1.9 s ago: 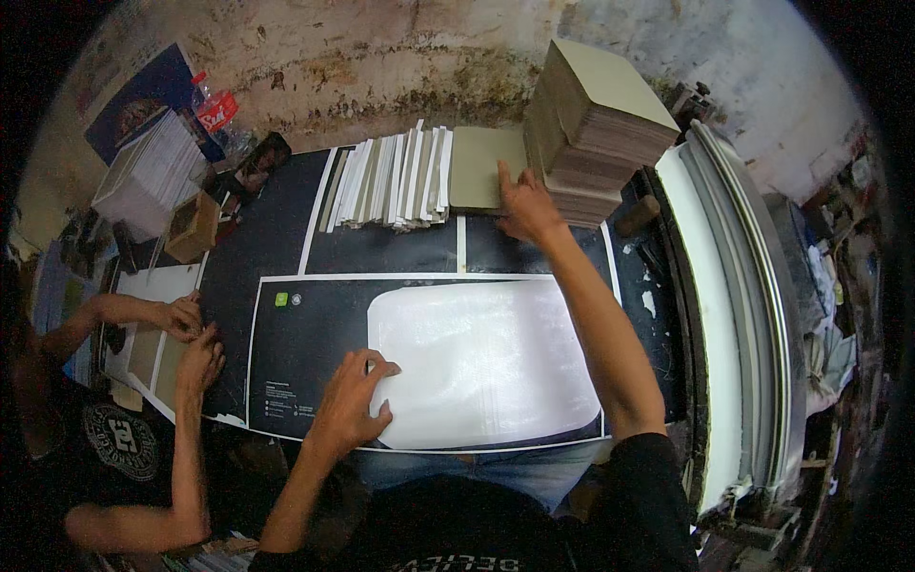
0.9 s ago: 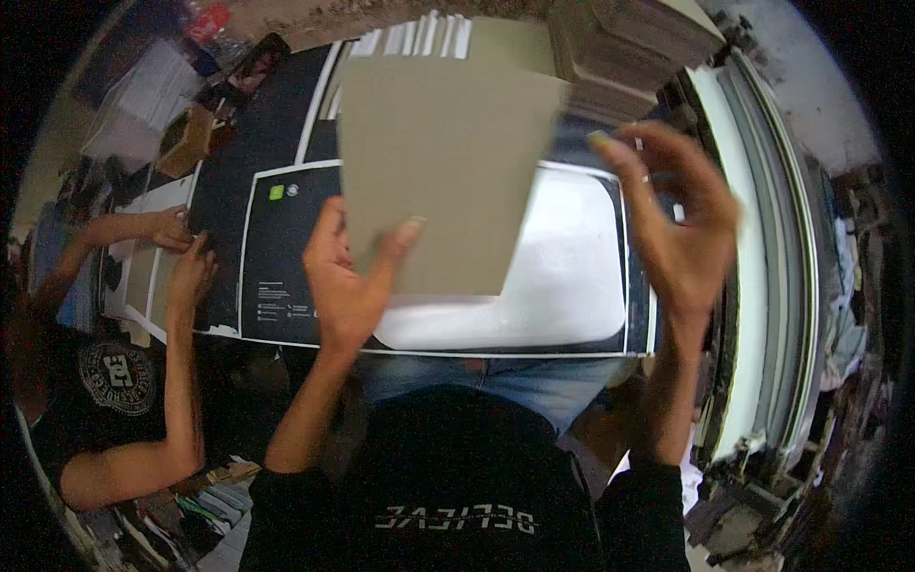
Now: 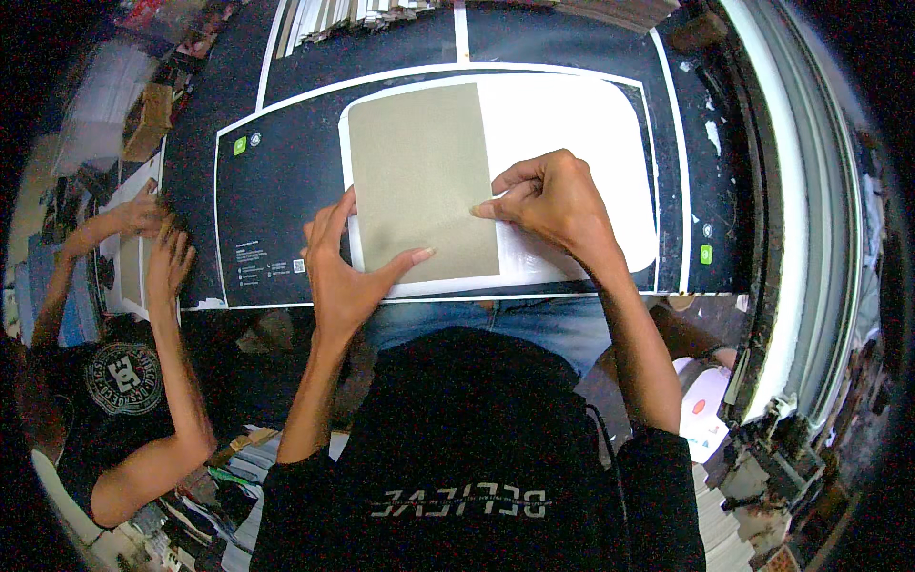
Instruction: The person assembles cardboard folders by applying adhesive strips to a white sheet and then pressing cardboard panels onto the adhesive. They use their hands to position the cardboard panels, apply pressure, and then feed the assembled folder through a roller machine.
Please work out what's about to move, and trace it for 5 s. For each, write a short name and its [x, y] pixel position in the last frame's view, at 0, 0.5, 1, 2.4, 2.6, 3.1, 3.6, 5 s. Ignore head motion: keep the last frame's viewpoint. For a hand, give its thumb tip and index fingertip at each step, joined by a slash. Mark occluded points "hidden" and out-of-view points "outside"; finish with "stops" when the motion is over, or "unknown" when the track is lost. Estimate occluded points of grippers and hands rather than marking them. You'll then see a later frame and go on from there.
narrow cardboard spine strip: hidden hidden hidden hidden hidden hidden [291, 18] [627, 149]
left hand: [420, 258]/[355, 190] [422, 259]/[356, 190] [425, 260]/[356, 190] [473, 180]/[459, 121] unknown
right hand: [487, 210]/[503, 189] [486, 208]/[504, 191] [485, 212]/[505, 198] [492, 212]/[510, 201] [492, 209]/[506, 201] [490, 207]/[505, 199] [487, 216]/[507, 207] [566, 181]/[560, 180]

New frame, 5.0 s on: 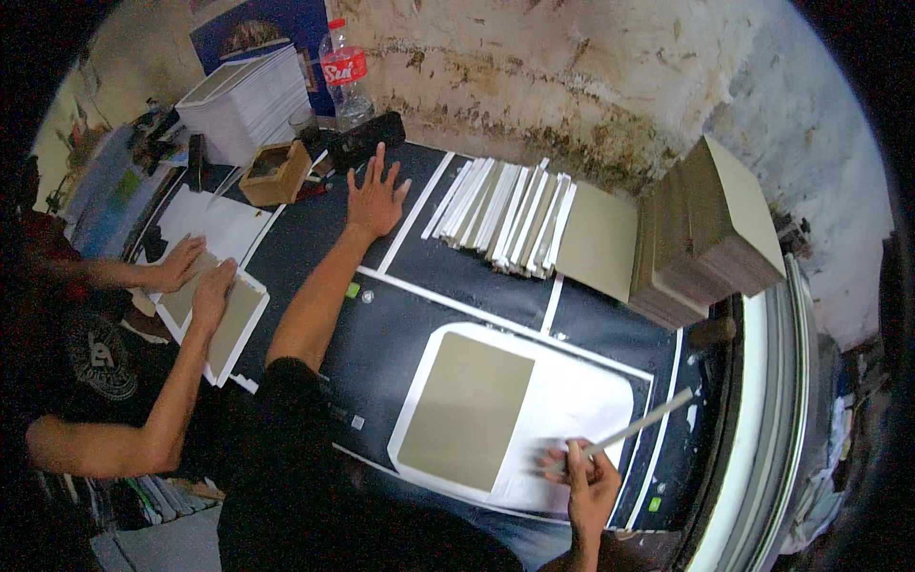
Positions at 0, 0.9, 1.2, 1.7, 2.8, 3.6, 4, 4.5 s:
narrow cardboard spine strip: [623, 432] [595, 435] [539, 442] [520, 429] stops
left hand: [407, 186]/[394, 159] [468, 301]/[474, 273] [509, 402]/[521, 374] [521, 441]/[541, 389] [517, 445]/[539, 381] stops
right hand: [575, 445]/[570, 440] [546, 488]/[556, 479] [518, 497]/[519, 492] [506, 487]/[505, 483] [519, 476]/[519, 474] [510, 475]/[518, 477] stops

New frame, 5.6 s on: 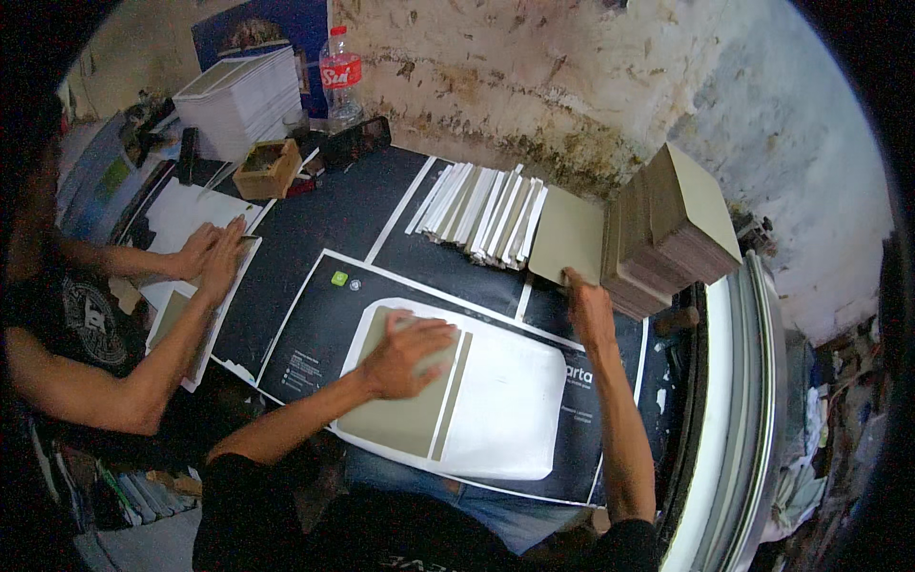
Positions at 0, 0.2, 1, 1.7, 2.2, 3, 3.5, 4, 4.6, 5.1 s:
grey cardboard panel: [568, 236] [603, 253] [615, 378] [618, 378] [620, 381] [582, 360] [516, 398] [511, 405] stops
left hand: [443, 369]/[450, 339] [416, 228]/[411, 207] unknown
right hand: [573, 295]/[569, 265] [609, 323]/[622, 299] [618, 438]/[627, 435] [619, 439]/[627, 437] [619, 443]/[629, 439] [562, 441]/[581, 425] [537, 452]/[548, 446] [537, 458]/[550, 452] stops

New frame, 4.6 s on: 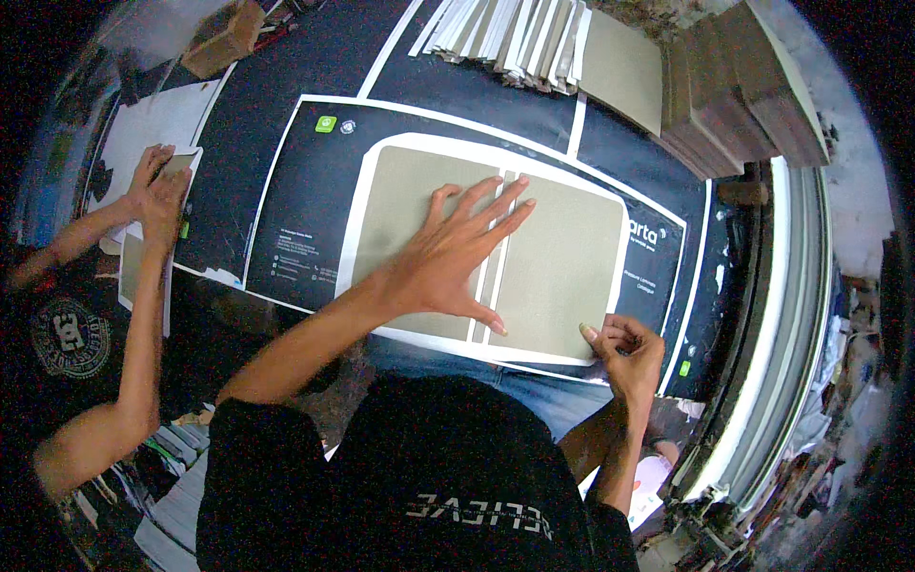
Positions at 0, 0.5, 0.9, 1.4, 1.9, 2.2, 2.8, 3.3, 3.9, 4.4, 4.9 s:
white cover sheet: [492, 252] [492, 252] [492, 252] [492, 252] [492, 252] [492, 252] [488, 257] [437, 274] [456, 255] stops
grey cardboard panel: [422, 237] [422, 237] [422, 237] [422, 237] [422, 237] [422, 237] [421, 235] [361, 253] [387, 240] stops
narrow cardboard spine strip: [492, 257] [492, 257] [492, 257] [492, 257] [492, 257] [492, 257] [490, 257] [433, 280] [455, 258] [454, 254] [454, 262]
grey cardboard panel: [558, 269] [557, 271] [557, 267] [554, 267] [557, 267] [556, 269] [550, 272] [504, 295] [525, 273] stops
left hand: [497, 328]/[527, 201] [498, 335]/[528, 203] [495, 329]/[531, 202] [495, 329]/[530, 203] [500, 332]/[532, 203] [499, 333]/[529, 203] [513, 286]/[528, 218] [468, 320]/[482, 241] [495, 289]/[504, 218] [572, 247]/[590, 183] [577, 251]/[598, 200]
right hand: [587, 331]/[602, 325] [586, 334]/[600, 332] [560, 328]/[610, 269] [533, 335]/[591, 237] [535, 335]/[590, 241] [536, 335]/[588, 242] [546, 322]/[583, 245] [642, 298]/[651, 284] [571, 388]/[591, 345] [619, 297]/[626, 290] [593, 234]/[604, 214]

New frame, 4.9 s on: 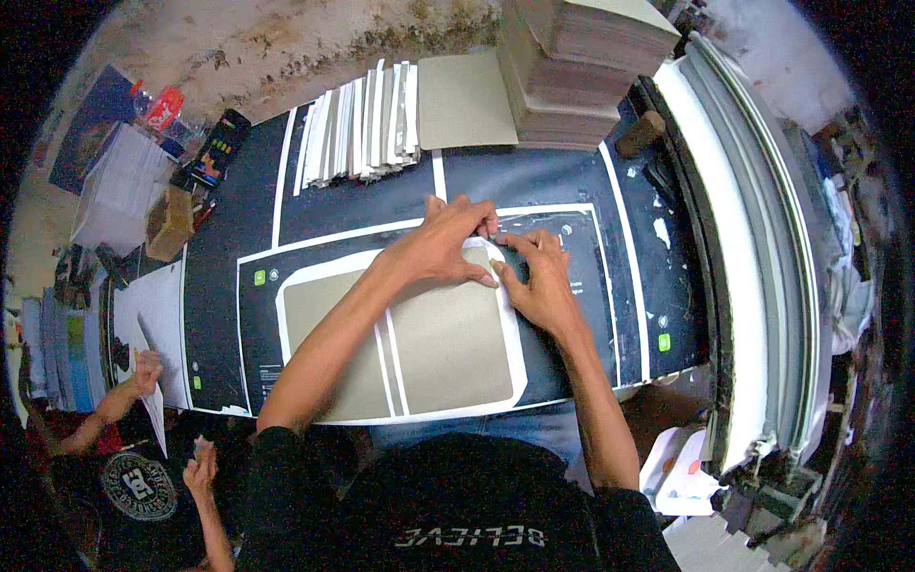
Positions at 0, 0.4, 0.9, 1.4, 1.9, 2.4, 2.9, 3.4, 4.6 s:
left hand: [490, 288]/[487, 235] [470, 249]/[495, 217] [466, 251]/[483, 214] [469, 253]/[480, 199] [467, 269]/[477, 223] [476, 260]/[482, 206] [472, 249]/[493, 204] [466, 280]/[485, 236] [472, 305]/[481, 244]
right hand: [500, 266]/[504, 241] [493, 254]/[495, 243] [491, 252]/[490, 242] [490, 258]/[490, 244] [490, 255]/[490, 243] [502, 258]/[502, 242] [497, 258]/[495, 246] [496, 257]/[492, 244] [504, 267]/[522, 215]

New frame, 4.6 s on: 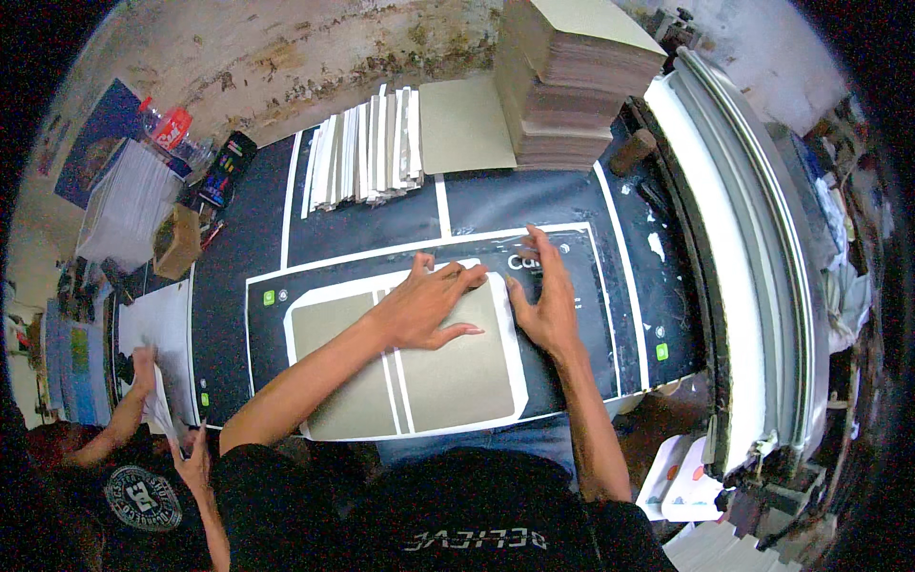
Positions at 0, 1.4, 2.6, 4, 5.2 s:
white cover sheet: [393, 356] [459, 344] [457, 345] [460, 354] [463, 345]
grey cardboard panel: [342, 365] [402, 355] stops
narrow cardboard spine strip: [390, 362] [463, 348] [459, 349] [463, 358] [467, 349]
grey cardboard panel: [453, 353] [512, 339] stops
left hand: [477, 323]/[485, 265] [399, 323]/[347, 274] [386, 320]/[346, 286] [354, 298]/[319, 254] [352, 305]/[314, 257]
right hand: [507, 286]/[523, 236] [484, 347]/[486, 289] [412, 343]/[405, 317] [372, 294]/[351, 280] [393, 312]/[365, 294]

